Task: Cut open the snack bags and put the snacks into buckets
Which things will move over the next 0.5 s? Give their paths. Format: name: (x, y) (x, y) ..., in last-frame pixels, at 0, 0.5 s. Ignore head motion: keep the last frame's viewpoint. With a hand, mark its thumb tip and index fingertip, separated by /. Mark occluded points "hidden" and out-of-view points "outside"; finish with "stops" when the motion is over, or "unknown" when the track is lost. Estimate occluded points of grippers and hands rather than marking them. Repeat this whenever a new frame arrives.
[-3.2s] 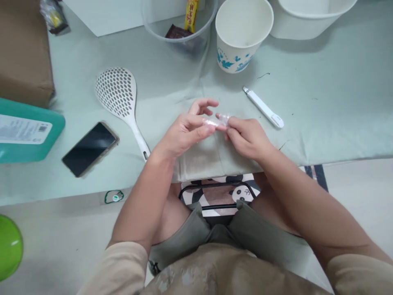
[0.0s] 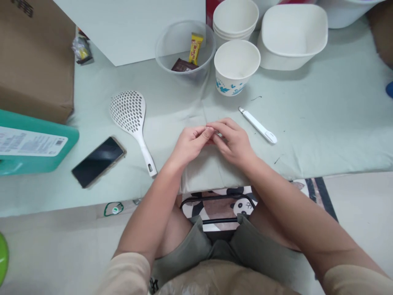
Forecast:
clear plastic wrapper: (220, 126) (235, 98)
left hand: (220, 127)/(214, 143) (193, 107)/(196, 125)
right hand: (213, 133)/(204, 129) (229, 101)/(234, 102)

